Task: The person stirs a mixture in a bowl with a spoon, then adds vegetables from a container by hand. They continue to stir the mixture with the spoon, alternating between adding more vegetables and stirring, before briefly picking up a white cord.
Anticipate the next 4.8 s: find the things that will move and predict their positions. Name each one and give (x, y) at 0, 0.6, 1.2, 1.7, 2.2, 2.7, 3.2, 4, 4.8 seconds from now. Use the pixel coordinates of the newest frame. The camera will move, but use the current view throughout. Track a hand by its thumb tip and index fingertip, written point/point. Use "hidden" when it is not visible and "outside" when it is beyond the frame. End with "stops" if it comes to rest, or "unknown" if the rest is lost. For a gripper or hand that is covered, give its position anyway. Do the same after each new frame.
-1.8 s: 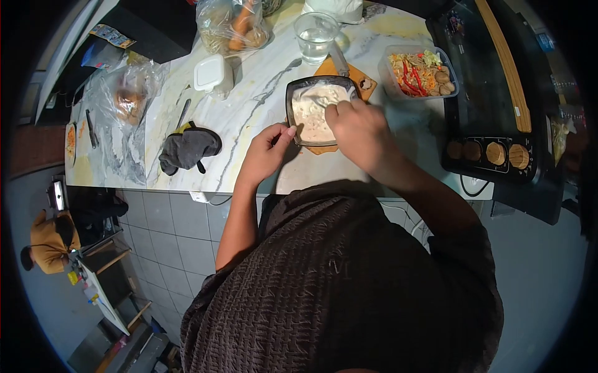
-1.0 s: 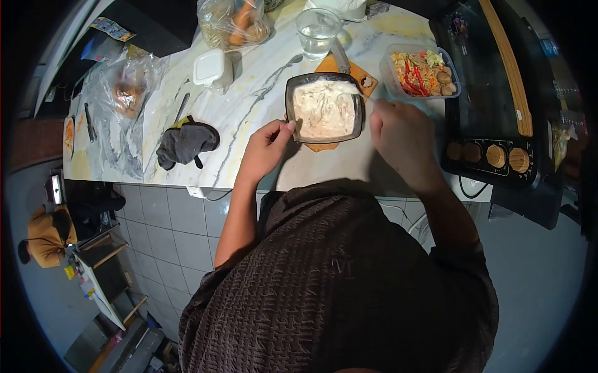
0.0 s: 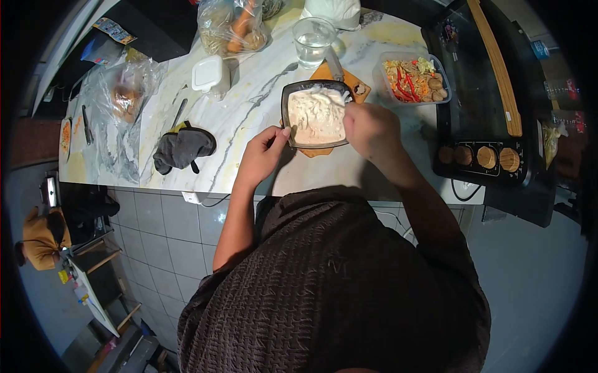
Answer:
metal spoon: (344, 101) (352, 101) (339, 127) (343, 100) (345, 128) (354, 100) (349, 105) (343, 110) (347, 101)
left hand: (287, 129)/(285, 140) (284, 123)/(280, 138) (286, 127)/(281, 143) (286, 123)/(282, 139) (288, 125)/(283, 142) (292, 128)/(292, 148) (293, 128)/(295, 148) (288, 122)/(293, 149) (287, 124)/(286, 133)
right hand: (351, 113)/(356, 116) (368, 118)/(371, 119) (355, 143)/(359, 145) (363, 118)/(362, 117) (365, 141)/(369, 146) (371, 123)/(371, 120) (368, 131)/(369, 131) (363, 121)/(364, 122) (357, 122)/(360, 122)

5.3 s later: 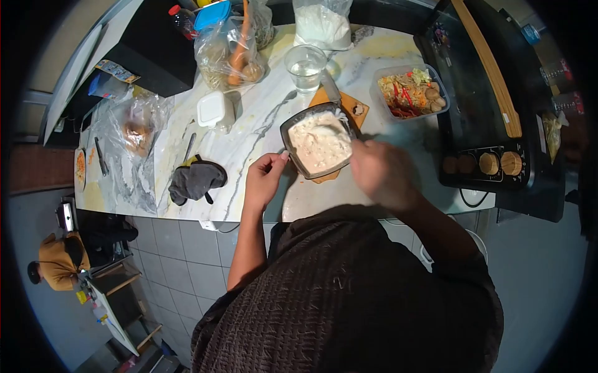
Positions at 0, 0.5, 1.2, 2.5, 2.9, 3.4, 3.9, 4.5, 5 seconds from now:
metal spoon: (340, 135) (332, 141) (356, 152) (356, 152) (356, 152) (356, 152) (346, 126) (338, 147) (348, 135)
left hand: (286, 153)/(287, 162) (292, 156)/(291, 166) (322, 231)/(321, 232) (284, 317)/(285, 316) (286, 312)/(289, 308) (307, 228)/(308, 226) (292, 151)/(282, 151) (285, 143)/(290, 151) (290, 145)/(292, 151)
right hand: (361, 156)/(362, 157) (349, 156)/(354, 158) (395, 210)/(403, 189) (335, 310)/(336, 301) (355, 310)/(357, 297) (364, 163)/(371, 140) (364, 126)/(358, 120) (356, 148)/(352, 143) (366, 135)/(358, 131)

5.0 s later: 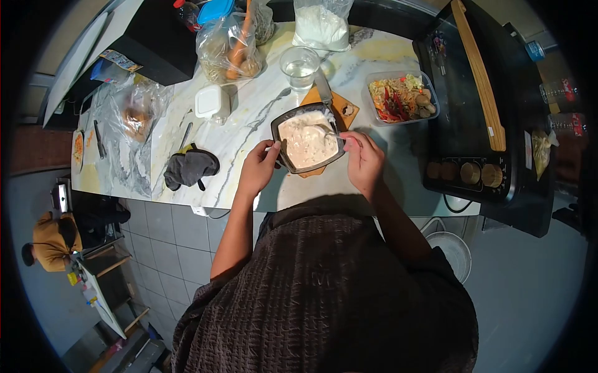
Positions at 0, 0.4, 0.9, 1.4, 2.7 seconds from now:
metal spoon: (334, 135) (337, 135) (337, 140) (336, 140) (334, 148)
left hand: (280, 141)/(281, 146) (280, 143)/(280, 147) (280, 143)/(281, 146) (280, 143)/(281, 147) (277, 141)/(271, 139)
right hand: (350, 136)/(343, 132) (348, 144)/(344, 138) (350, 143)/(346, 139) (351, 145)/(346, 140) (390, 95)/(400, 97)

